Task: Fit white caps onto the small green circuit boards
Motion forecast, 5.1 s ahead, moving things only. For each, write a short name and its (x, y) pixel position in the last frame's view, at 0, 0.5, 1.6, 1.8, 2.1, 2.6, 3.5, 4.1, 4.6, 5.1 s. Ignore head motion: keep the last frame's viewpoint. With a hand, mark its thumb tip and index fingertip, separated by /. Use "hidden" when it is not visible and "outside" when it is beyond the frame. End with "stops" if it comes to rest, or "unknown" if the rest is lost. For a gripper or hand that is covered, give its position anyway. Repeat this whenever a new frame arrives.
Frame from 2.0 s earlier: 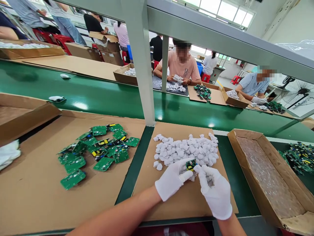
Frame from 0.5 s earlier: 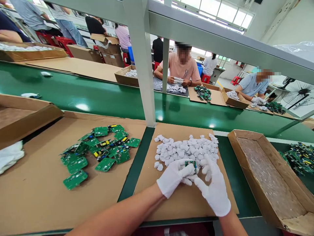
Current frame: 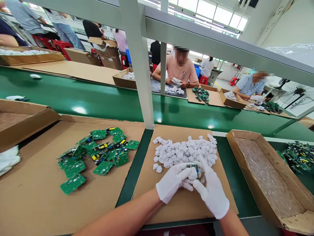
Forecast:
small green circuit board: (193, 168) (187, 167) (190, 173) (190, 177) (190, 174) (189, 169) (191, 168) (192, 167) (187, 170) (191, 167)
left hand: (194, 169)/(194, 176) (195, 172)/(191, 175) (192, 171)/(198, 174) (192, 173)/(199, 178) (192, 175)/(199, 169) (195, 175)/(199, 167) (196, 173)/(199, 169) (196, 177)/(199, 166) (195, 174)/(198, 167) (194, 169)/(199, 171)
right hand: (192, 178)/(196, 157) (196, 181)/(193, 162) (194, 169)/(189, 157) (191, 170)/(187, 157) (197, 168)/(193, 155) (193, 170)/(191, 158) (193, 170)/(190, 159) (200, 166)/(194, 156) (195, 166)/(189, 157) (194, 168)/(187, 160)

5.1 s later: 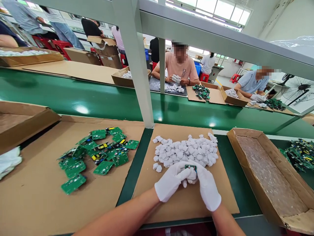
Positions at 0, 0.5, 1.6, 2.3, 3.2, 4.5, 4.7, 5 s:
small green circuit board: (190, 168) (191, 167) (177, 124) hidden hidden (139, 117) stops
small green circuit board: hidden hidden hidden hidden (144, 136) (193, 166) stops
white cap: (192, 174) (192, 172) (178, 128) hidden hidden (138, 115) stops
left hand: (194, 169)/(199, 172) (197, 172)/(202, 178) (182, 129)/(179, 128) (174, 121)/(174, 118) (152, 141)/(153, 138) (195, 165)/(197, 165) stops
right hand: (194, 169)/(187, 160) (195, 168)/(187, 165) (217, 163)/(213, 157) (216, 163)/(216, 160) (229, 161)/(224, 155) (207, 174)/(202, 172) (208, 172)/(201, 169) (207, 172)/(202, 167)

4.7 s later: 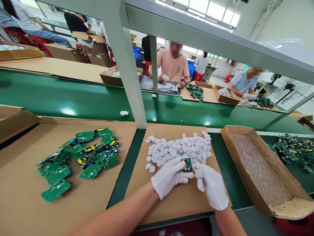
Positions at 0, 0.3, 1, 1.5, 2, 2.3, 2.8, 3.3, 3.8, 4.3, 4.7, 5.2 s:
small green circuit board: (186, 165) (187, 166) (188, 164) (188, 165) (188, 165) (187, 166) (186, 165) (190, 167) (191, 168) (189, 167) (191, 176) (185, 175)
white cap: (197, 167) (196, 164) (196, 166) (193, 168) (193, 168) hidden hidden hidden hidden hidden (192, 171) (191, 171)
left hand: (188, 163)/(190, 163) (188, 163)/(191, 162) (190, 167)/(193, 162) (192, 171)/(194, 158) (192, 171)/(195, 158) (193, 171)/(197, 163) (193, 169)/(194, 168) (190, 168)/(197, 171) (193, 171)/(199, 170) (194, 170)/(197, 171) (190, 169)/(195, 168) (187, 167)/(189, 170)
right hand: (201, 169)/(194, 166) (200, 169)/(195, 165) (202, 170)/(198, 165) (197, 172)/(193, 168) (196, 172)/(191, 165) (194, 171)/(189, 164) (192, 171)/(187, 167) (188, 171)/(189, 155) (191, 170)/(187, 157) (191, 168)/(186, 158) (197, 164)/(191, 155) (187, 169)/(183, 158)

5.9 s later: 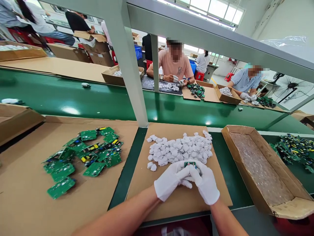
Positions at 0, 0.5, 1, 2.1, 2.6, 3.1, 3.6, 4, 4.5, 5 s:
small green circuit board: (190, 165) (190, 164) (190, 164) (190, 163) (190, 162) (169, 117) (160, 117) (153, 117) stops
small green circuit board: hidden hidden hidden hidden hidden hidden hidden hidden (114, 158) (126, 152)
white cap: (190, 170) (191, 169) (191, 169) (191, 168) (191, 167) (171, 120) (161, 117) (152, 114) stops
left hand: (195, 168)/(201, 170) (193, 166)/(200, 167) (195, 168)/(202, 170) (192, 166)/(198, 170) (193, 166)/(193, 170) (176, 120)/(168, 113) (169, 118)/(168, 115) (133, 143)/(138, 135) (111, 170)/(124, 148) (131, 155)/(133, 150)
right hand: (190, 166)/(186, 164) (189, 168)/(185, 168) (193, 165)/(185, 163) (189, 169)/(186, 166) (207, 162)/(202, 153) (210, 159)/(209, 155) (217, 153)/(217, 150) (221, 152)/(219, 152) unknown

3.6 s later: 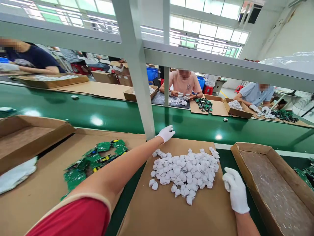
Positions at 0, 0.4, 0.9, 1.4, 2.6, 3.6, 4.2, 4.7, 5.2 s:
small green circuit board: (166, 131) (159, 131) stops
small green circuit board: hidden hidden (120, 171) (130, 168) (185, 186) (185, 182) (188, 184) (188, 183) (184, 184)
white cap: (167, 132) (159, 129) stops
white cap: hidden hidden hidden hidden (195, 190) (196, 185) (192, 188) (193, 186) (187, 191)
left hand: (175, 132)/(175, 129) (139, 157)/(144, 149) (116, 184)/(131, 162) (134, 171)/(137, 166) (186, 180)/(193, 185) (188, 184)/(192, 182) (190, 193)/(194, 175) (190, 189)/(196, 178) (192, 191)/(189, 194)

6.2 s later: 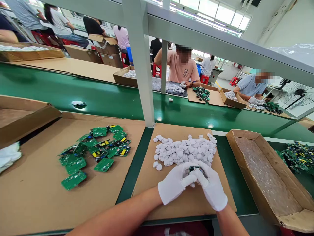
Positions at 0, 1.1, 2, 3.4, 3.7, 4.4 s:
small green circuit board: (196, 169) (194, 174) (198, 168) hidden (186, 170) (194, 171)
left hand: (200, 177)/(205, 170) (195, 171)/(198, 171) (197, 169)/(206, 171) unknown
right hand: (195, 170)/(192, 162) (198, 173)/(193, 158) (195, 170)/(190, 167) (184, 211)/(191, 169) (189, 207)/(192, 165) (196, 172)/(192, 163)

